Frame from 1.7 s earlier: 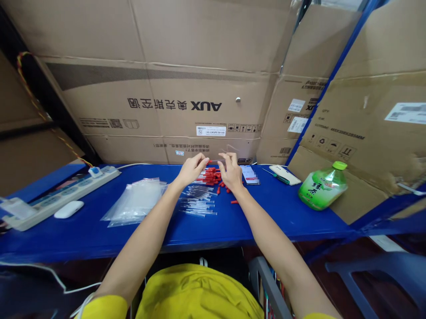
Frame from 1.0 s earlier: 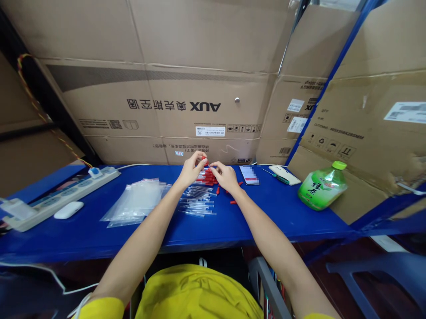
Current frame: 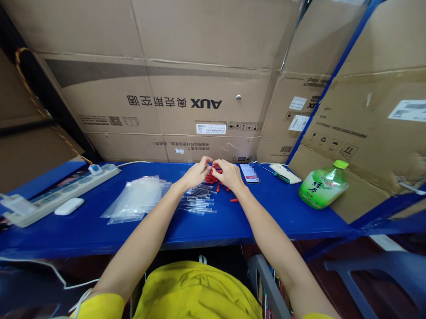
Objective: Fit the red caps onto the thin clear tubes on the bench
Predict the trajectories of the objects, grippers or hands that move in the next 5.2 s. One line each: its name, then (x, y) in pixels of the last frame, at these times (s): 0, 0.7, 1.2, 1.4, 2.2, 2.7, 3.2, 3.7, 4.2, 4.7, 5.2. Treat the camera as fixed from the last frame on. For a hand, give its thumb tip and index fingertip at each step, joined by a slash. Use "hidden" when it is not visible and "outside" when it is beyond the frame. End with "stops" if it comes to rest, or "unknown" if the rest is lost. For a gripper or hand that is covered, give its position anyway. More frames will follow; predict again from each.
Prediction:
left hand: (212, 167)/(213, 164) (213, 167)/(212, 166) (211, 165)/(210, 169) (212, 167)/(210, 169) stops

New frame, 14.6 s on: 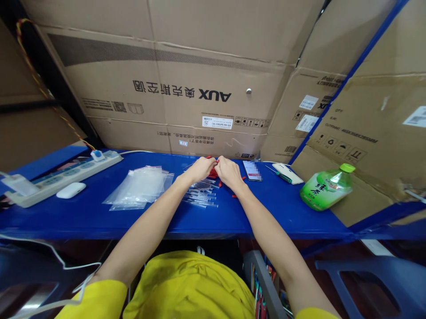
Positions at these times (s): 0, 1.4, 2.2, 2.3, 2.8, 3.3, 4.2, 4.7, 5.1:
red cap: (217, 161) (219, 143) (213, 157) (214, 158) (222, 164) (185, 142) (207, 157) stops
thin clear tube: hidden (215, 153) hidden hidden hidden (177, 145) (201, 160) (201, 160) hidden
left hand: (216, 164)/(214, 169) (215, 150)/(218, 156) (214, 154)/(212, 156) (215, 154)/(212, 157) (222, 166)/(214, 172) (188, 141)/(187, 150) (202, 167)/(205, 166) (203, 161)/(202, 162) (210, 166)/(210, 162)
right hand: (219, 164)/(218, 164) (220, 150)/(217, 149) (215, 158)/(215, 159) (215, 157)/(213, 160) (228, 154)/(226, 163) (279, 148)/(263, 157) (222, 165)/(223, 159) (202, 182)/(203, 181) (211, 171)/(211, 168)

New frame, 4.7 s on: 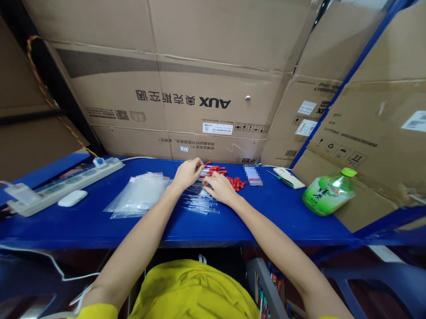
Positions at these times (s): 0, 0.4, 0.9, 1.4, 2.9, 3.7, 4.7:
thin clear tube: hidden hidden hidden hidden (236, 166) (223, 157) (226, 170)
left hand: (204, 166)/(203, 168) (211, 171)/(211, 168) (213, 174)/(214, 172) (214, 179)/(217, 175) (224, 178)/(221, 182) (215, 166)/(213, 176) (223, 174)/(217, 182)
right hand: (203, 188)/(204, 187) (212, 177)/(212, 173) (228, 173)/(227, 172) (222, 178)/(226, 181) (227, 163)/(231, 178) (227, 164)/(229, 158) (229, 160)/(233, 169)

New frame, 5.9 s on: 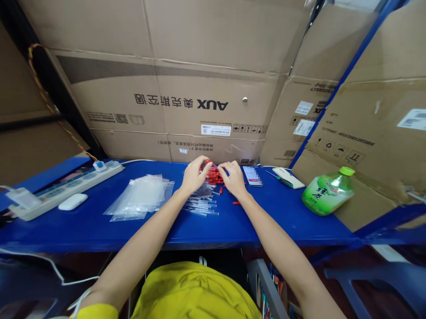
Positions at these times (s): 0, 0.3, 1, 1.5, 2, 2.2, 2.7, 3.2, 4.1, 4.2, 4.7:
red cap: (206, 161) (210, 161) (216, 173) (218, 174) (219, 176) (219, 177) (219, 175) (218, 173) (219, 175) (219, 175) (219, 171)
left hand: (212, 163)/(210, 164) (213, 164)/(212, 168) (215, 176)/(216, 174) (219, 176)/(218, 176) (216, 177)/(217, 181) (217, 176)/(217, 181) (219, 176)/(217, 182) (216, 174)/(213, 178) (219, 176)/(215, 183) stops
right hand: (219, 168)/(218, 170) (213, 174)/(214, 172) (216, 177)/(216, 174) (223, 175)/(219, 175) (219, 179)/(219, 175) (220, 179)/(220, 174) (219, 179)/(218, 175) (218, 177)/(218, 169) (222, 177)/(221, 178) (222, 177)/(221, 178) (221, 175)/(221, 182)

